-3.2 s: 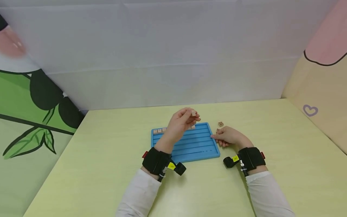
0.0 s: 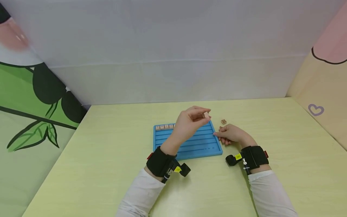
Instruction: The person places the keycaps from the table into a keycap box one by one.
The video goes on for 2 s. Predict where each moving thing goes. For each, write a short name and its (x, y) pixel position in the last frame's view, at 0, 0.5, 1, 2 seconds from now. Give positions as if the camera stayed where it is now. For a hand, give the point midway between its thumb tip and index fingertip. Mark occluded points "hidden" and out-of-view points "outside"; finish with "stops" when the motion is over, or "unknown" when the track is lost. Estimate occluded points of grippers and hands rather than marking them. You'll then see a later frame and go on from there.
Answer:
small beige keycap: (207, 115) (205, 112) (199, 109) (203, 121)
left hand: (204, 114) (201, 111) (197, 111) (199, 122)

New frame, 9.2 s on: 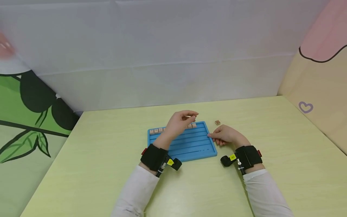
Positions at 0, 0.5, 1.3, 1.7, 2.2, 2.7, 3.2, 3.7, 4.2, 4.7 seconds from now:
small beige keycap: hidden (192, 115) (196, 119) (196, 117) (198, 117) (192, 117) (192, 119) (193, 115) (202, 114) (204, 119)

